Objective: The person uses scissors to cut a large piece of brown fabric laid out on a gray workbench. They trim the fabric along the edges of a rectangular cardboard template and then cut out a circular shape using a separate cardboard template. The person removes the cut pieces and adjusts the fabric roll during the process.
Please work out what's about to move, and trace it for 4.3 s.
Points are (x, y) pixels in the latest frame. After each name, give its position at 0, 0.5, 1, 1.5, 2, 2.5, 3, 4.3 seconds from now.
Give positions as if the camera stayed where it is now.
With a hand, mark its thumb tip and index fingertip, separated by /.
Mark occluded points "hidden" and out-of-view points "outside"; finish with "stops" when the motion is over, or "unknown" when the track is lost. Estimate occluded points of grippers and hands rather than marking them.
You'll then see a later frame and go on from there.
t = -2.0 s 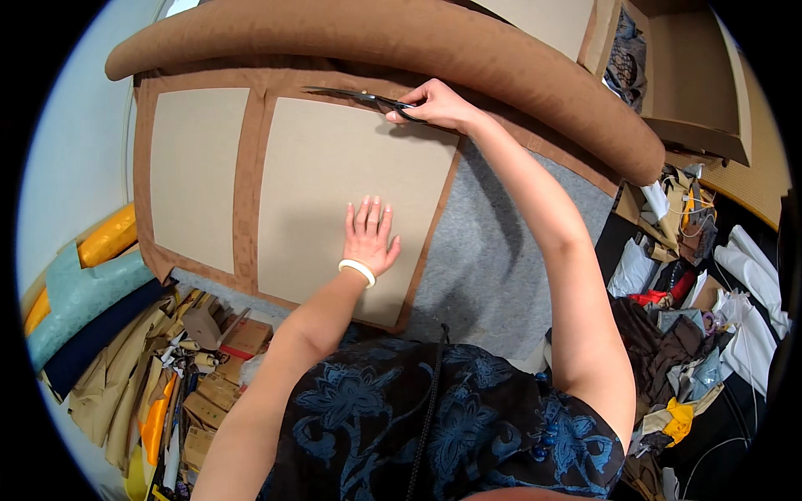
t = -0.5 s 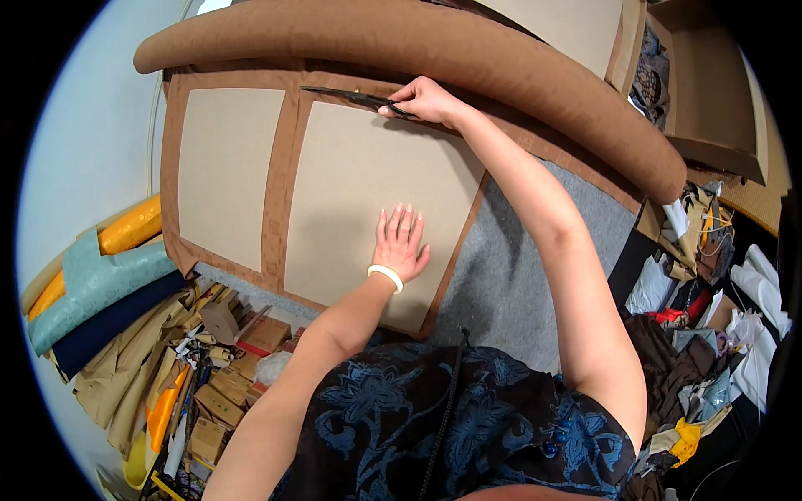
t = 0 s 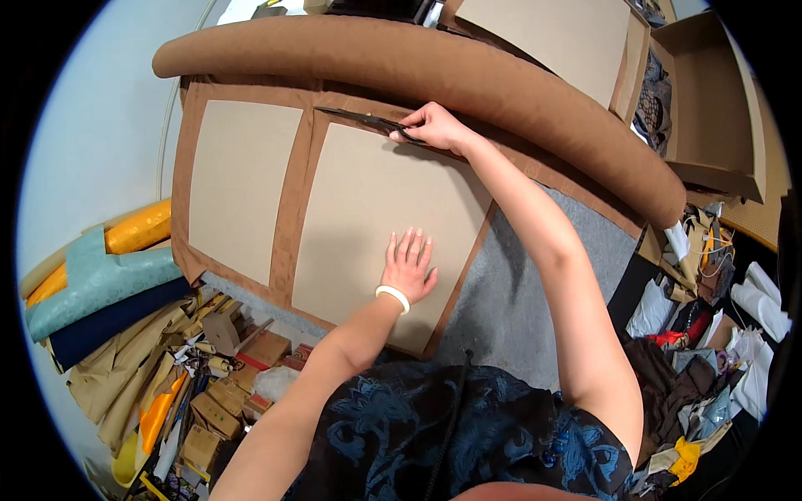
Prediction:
black tailor scissors: (378, 124) (373, 141) (329, 225) (232, 211) (224, 203) (217, 200) (212, 199) (211, 215)
large brown fabric sheet: (294, 194) (294, 194) (294, 194) (301, 196) (294, 198) (293, 200) (288, 201) (272, 206)
right hand: (393, 139)/(398, 134) (406, 153)/(419, 153) (394, 213)/(391, 217) (309, 205)/(306, 209) (300, 195)/(296, 200) (293, 187)/(291, 196) (290, 186)/(286, 197) (281, 212)/(284, 213)

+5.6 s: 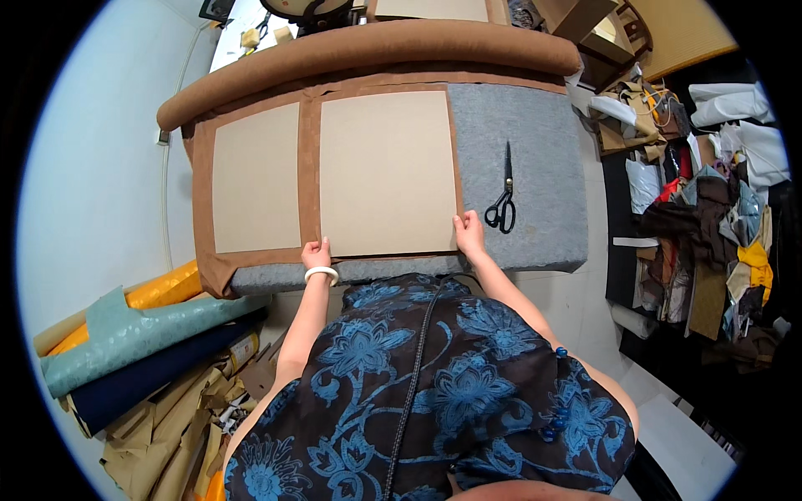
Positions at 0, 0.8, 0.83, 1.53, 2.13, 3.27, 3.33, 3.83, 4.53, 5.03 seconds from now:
black tailor scissors: (506, 192) (506, 192) (506, 192) (506, 192) (506, 192) (320, 218) (256, 232) (232, 221) (251, 216) (248, 222)
rectangular cardboard template: (387, 172) (382, 178) (383, 178) outside outside hidden hidden hidden hidden hidden
rectangular cardboard template: (256, 179) (256, 179) (256, 179) (256, 179) (256, 179) (256, 179) (256, 179) (231, 195) (248, 191) (252, 191)
cut brown fabric piece: (387, 174) (383, 188) (384, 188) outside outside hidden hidden hidden hidden hidden
left hand: (325, 238)/(322, 243) (273, 230)/(257, 221) (271, 228)/(255, 220) unknown
right hand: (455, 217)/(462, 219) (513, 203)/(502, 199) (516, 201)/(505, 198) unknown

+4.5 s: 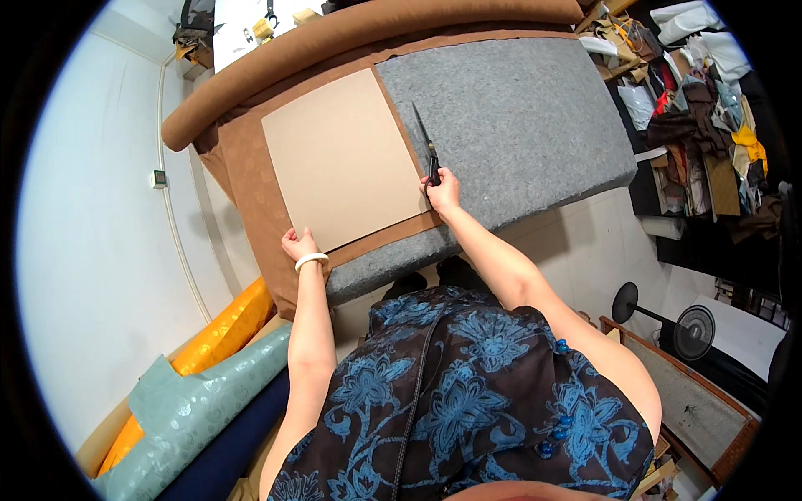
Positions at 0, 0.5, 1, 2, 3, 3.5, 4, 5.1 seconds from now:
black tailor scissors: (429, 148) (428, 154) (427, 160) (427, 167) (423, 167) (447, 184) (449, 208) (377, 274)
rectangular cardboard template: (343, 158) (345, 160) (344, 167) (346, 175) (342, 173) (345, 184) stops
large brown fabric sheet: (253, 182) (253, 182) (253, 182) (253, 182) (253, 182) (265, 225) (264, 242) (273, 260)
left hand: (306, 227)/(292, 230) (305, 232)/(295, 228) (300, 234)/(295, 226) (298, 242)/(298, 231) (307, 241)/(303, 231) (278, 290)/(274, 299) (282, 305)/(275, 312) (327, 295)/(324, 294)
right hand: (421, 184)/(431, 177) (423, 185)/(430, 179) (429, 182)/(429, 175) (431, 188)/(432, 183) (434, 184)/(436, 182) (458, 193)/(461, 194) (465, 218)/(468, 216) (427, 258)/(429, 252)

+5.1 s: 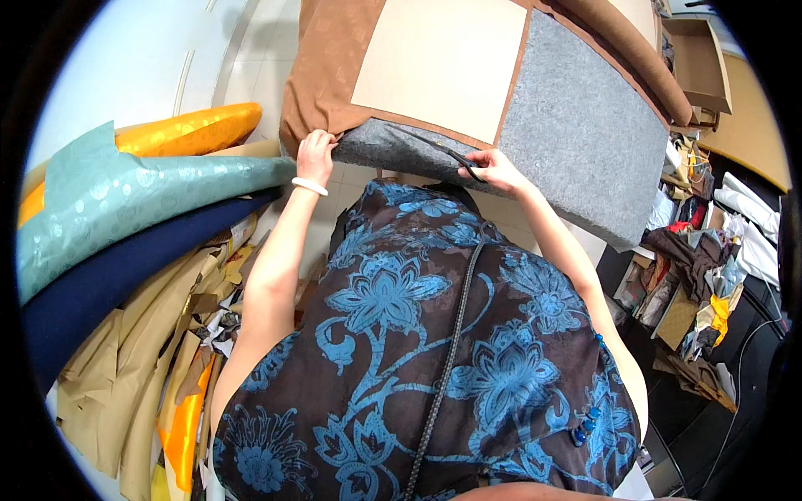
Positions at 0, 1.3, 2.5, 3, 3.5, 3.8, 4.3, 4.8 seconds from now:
black tailor scissors: (441, 149) (410, 131) (401, 131) (382, 153) (389, 143) (402, 153) (404, 156) (414, 147)
large brown fabric sheet: (323, 69) (319, 67) (338, 47) (349, 40) (394, 16) (416, 19) (423, 23) (427, 23)
left hand: (332, 145)/(330, 142) (355, 138)/(353, 137) (343, 138)/(342, 136) (341, 114)/(331, 98) (374, 110)/(381, 101) (392, 124)/(411, 110) (392, 131)/(413, 119) (392, 136)/(415, 125)
right hand: (460, 174)/(461, 171) (426, 136)/(424, 142) (423, 150)/(423, 151) (390, 179)/(385, 182) (380, 174)/(374, 173) (392, 181)/(388, 176) (392, 184)/(389, 179) (403, 175)/(399, 171)

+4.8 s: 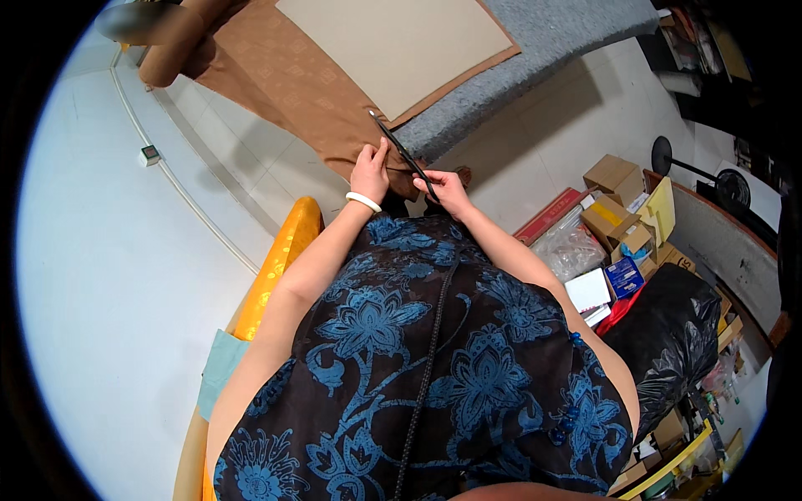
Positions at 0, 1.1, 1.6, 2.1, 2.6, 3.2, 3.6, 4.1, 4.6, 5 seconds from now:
black tailor scissors: (403, 153) (394, 138) (389, 123) (375, 100) (345, 70) (312, 41) (305, 34) (305, 39) outside outside
large brown fabric sheet: (301, 83) (299, 90) (306, 92) (302, 89) (293, 88) (290, 86) (289, 83) (287, 88) (280, 91) (280, 91)
left hand: (384, 161)/(387, 139) (389, 164)/(393, 144) (401, 171)/(405, 159) (410, 180)/(415, 157) (408, 181)/(410, 153) (406, 183)/(408, 155) (404, 182)/(407, 155) (406, 177)/(399, 152) (432, 32)/(409, 20) (432, 17)/(401, 9)
right hand: (416, 180)/(414, 177) (406, 162)/(405, 169) (403, 147)/(400, 154) (389, 124)/(392, 134) (356, 90)/(364, 102) (316, 55)/(326, 68) (305, 47)/(316, 59) (315, 54)/(329, 65) outside outside

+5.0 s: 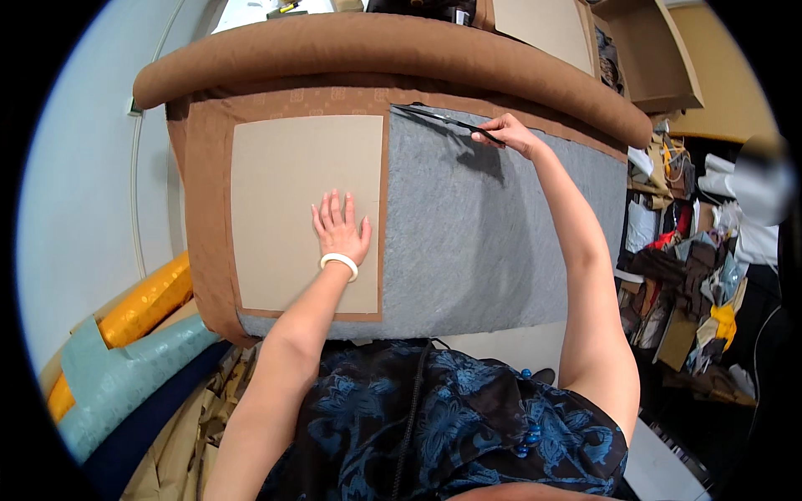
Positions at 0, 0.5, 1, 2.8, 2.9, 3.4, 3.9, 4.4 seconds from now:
black tailor scissors: (451, 121) (432, 113) (429, 110) (364, 105) (363, 105) (338, 107) (334, 106) (323, 104)
right hand: (474, 137)/(476, 141) (456, 122)/(452, 121) (456, 121)/(453, 120) (383, 111)/(386, 116) (383, 111)/(386, 116) (361, 114)/(364, 118) (355, 113)/(359, 116) (342, 110)/(356, 117)

